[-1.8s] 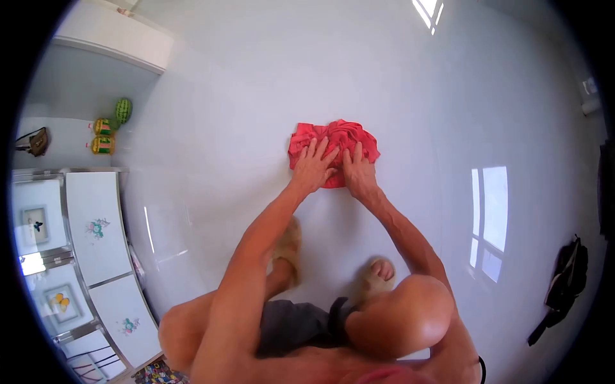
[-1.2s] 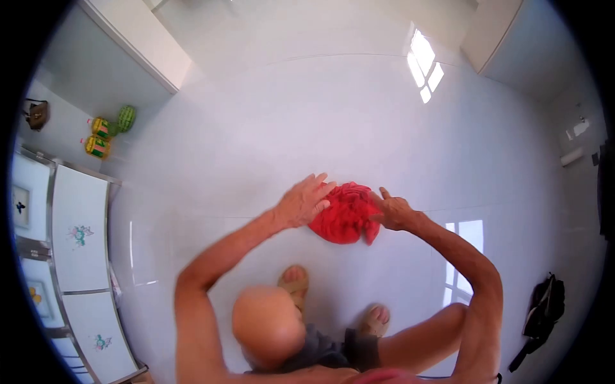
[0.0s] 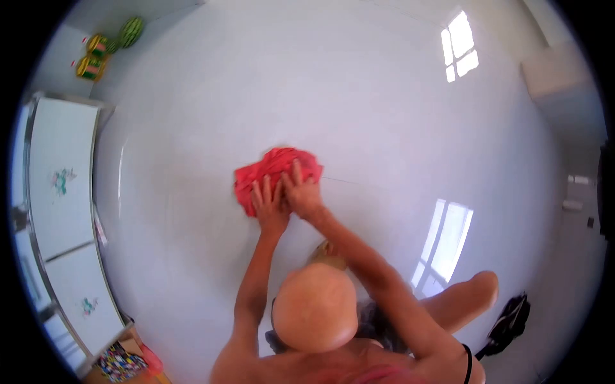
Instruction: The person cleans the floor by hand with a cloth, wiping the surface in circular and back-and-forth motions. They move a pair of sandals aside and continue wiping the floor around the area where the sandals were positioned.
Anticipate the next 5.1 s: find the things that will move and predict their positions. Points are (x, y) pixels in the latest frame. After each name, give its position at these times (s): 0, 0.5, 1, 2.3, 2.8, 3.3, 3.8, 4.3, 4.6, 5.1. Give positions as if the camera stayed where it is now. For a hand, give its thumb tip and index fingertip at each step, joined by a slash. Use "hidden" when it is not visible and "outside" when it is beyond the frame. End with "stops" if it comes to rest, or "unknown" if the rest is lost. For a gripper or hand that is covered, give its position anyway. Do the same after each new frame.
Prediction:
red cloth: (277, 177) (335, 138) (358, 181) (368, 154) (275, 236) (265, 184) (271, 191) (274, 208) (284, 242) (275, 210)
left hand: (286, 198)/(279, 180) (343, 159)/(345, 139) (363, 204)/(370, 188) (383, 174)/(385, 158) (292, 252)/(280, 238) (279, 197)/(270, 181) (284, 201)/(275, 188) (285, 217)/(283, 201) (292, 255)/(297, 245) (280, 223)/(282, 209)
right hand: (291, 191)/(286, 171) (350, 158)/(352, 137) (369, 201)/(377, 187) (384, 177)/(390, 160) (292, 247)/(283, 234) (291, 202)/(281, 181) (295, 208)/(286, 188) (290, 224)/(291, 207) (294, 255)/(304, 248) (284, 225)/(290, 211)

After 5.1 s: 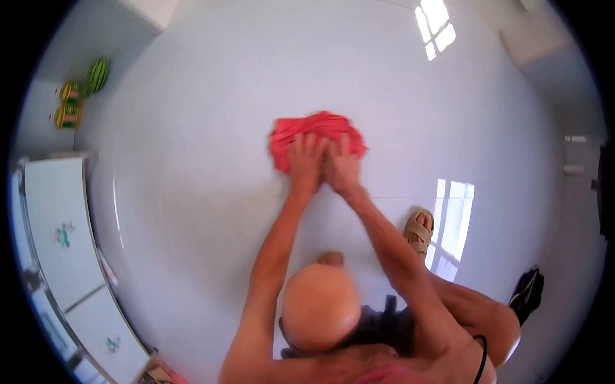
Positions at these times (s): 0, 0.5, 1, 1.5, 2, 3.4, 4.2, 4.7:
red cloth: (317, 138) (276, 127) (399, 124) (409, 126) (410, 125) (389, 107) (489, 176) (431, 104)
left hand: (321, 159)/(323, 140) (288, 146)/(280, 123) (408, 143)/(412, 124) (387, 134)/(396, 117) (403, 137)/(406, 118) (385, 117)/(375, 103) (481, 187)/(492, 177) (413, 121)/(420, 102)
right hand: (327, 161)/(330, 142) (293, 150)/(289, 125) (423, 155)/(421, 133) (435, 157)/(438, 141) (409, 148)/(415, 130) (397, 125)/(396, 109) (489, 186)/(493, 180) (431, 109)/(436, 100)

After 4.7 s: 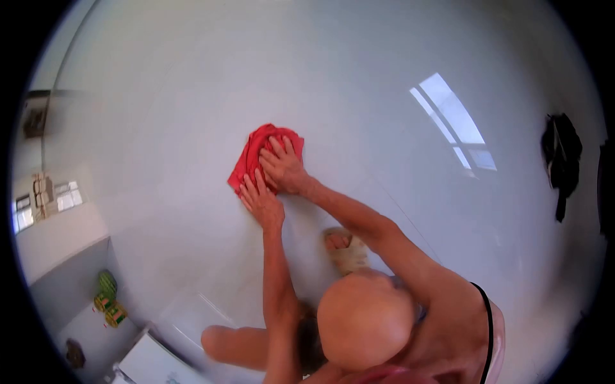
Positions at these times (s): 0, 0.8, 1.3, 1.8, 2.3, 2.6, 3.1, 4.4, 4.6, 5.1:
red cloth: (267, 159) (257, 172) (284, 149) (276, 149) (269, 152) (268, 151) (196, 221) (211, 218) (204, 250) (212, 187)
left hand: (270, 189)/(258, 170) (268, 200)/(252, 182) (282, 179)/(278, 154) (236, 206)/(242, 179) (274, 190)/(271, 172) (266, 186)/(268, 173) (210, 243)/(203, 240) (223, 236)/(209, 227) (217, 262)/(204, 261) (227, 207)/(214, 196)
right hand: (268, 171)/(264, 156) (265, 185)/(257, 172) (289, 164)/(284, 148) (287, 166)/(280, 145) (288, 163)/(284, 141) (284, 147)/(295, 131) (206, 236)/(197, 218) (228, 232)/(217, 215) (218, 258)/(205, 246) (231, 207)/(221, 188)

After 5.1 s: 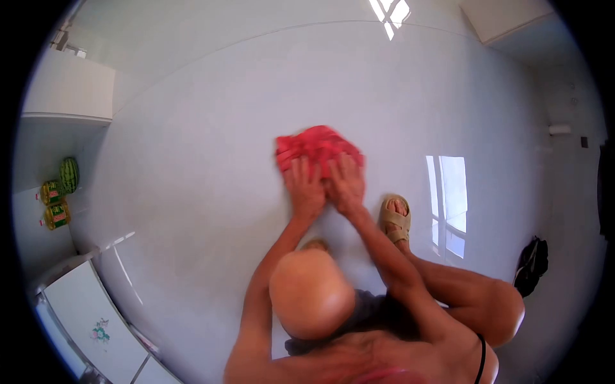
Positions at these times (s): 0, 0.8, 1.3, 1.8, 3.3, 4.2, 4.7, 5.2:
red cloth: (319, 154) (287, 116) (232, 129) (361, 91) (236, 218) (239, 204) (235, 186) (233, 146)
left hand: (322, 182)/(316, 164) (287, 138)/(278, 120) (237, 147)/(221, 135) (363, 112)/(359, 97) (255, 234)/(234, 228) (247, 216)/(229, 206) (240, 218)/(222, 203) (231, 176)/(219, 157)
right hand: (327, 185)/(332, 162) (292, 131)/(297, 111) (235, 144)/(233, 122) (368, 113)/(375, 98) (254, 233)/(239, 217) (282, 189)/(267, 163) (243, 216)/(219, 200) (230, 161)/(219, 147)

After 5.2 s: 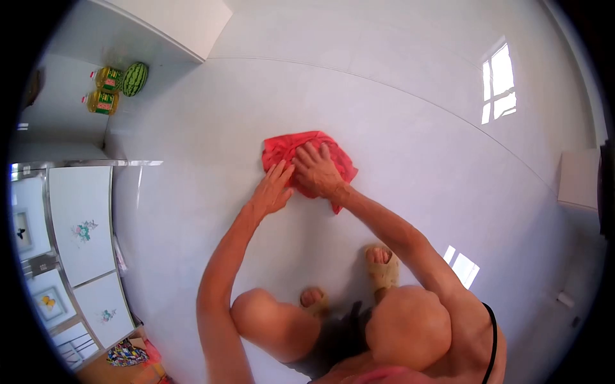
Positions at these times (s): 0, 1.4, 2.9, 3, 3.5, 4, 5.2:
red cloth: (309, 164) (351, 115) (380, 113) (370, 117) (368, 123) (355, 151) (239, 155)
left hand: (292, 191)/(291, 166) (380, 174)/(375, 154) (375, 182)/(372, 156) (373, 185)/(370, 163) (330, 158)/(330, 149) (360, 161)/(354, 140) (254, 147)/(239, 139)
right hand: (299, 177)/(296, 158) (324, 121)/(332, 102) (357, 120)/(364, 104) (345, 127)/(350, 110) (346, 136)/(348, 119) (362, 168)/(358, 150) (404, 168)/(406, 155)

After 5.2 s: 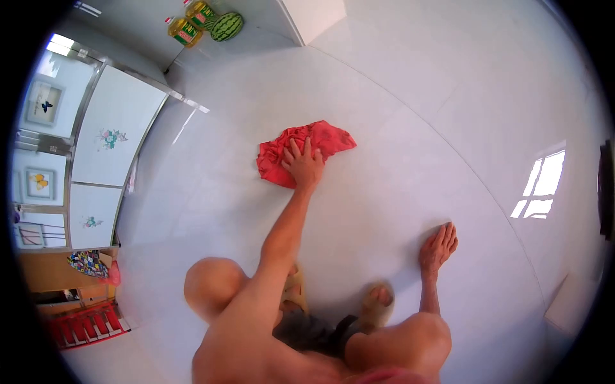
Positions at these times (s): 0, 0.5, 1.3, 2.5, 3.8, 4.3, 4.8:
red cloth: (302, 151) (404, 146) (346, 135) (270, 192) (244, 231) (248, 244) (246, 259)
left hand: (319, 151)/(308, 136) (419, 165)/(420, 146) (348, 152)/(356, 134) (284, 201)/(276, 185) (261, 233)/(250, 221) (260, 251)/(251, 240) (260, 264)/(248, 253)
right hand: (438, 235)/(445, 225) (439, 235)/(446, 225) (441, 238)/(447, 225) (443, 233)/(449, 223) (257, 232)/(248, 220) (260, 253)/(250, 239) (261, 266)/(247, 253)

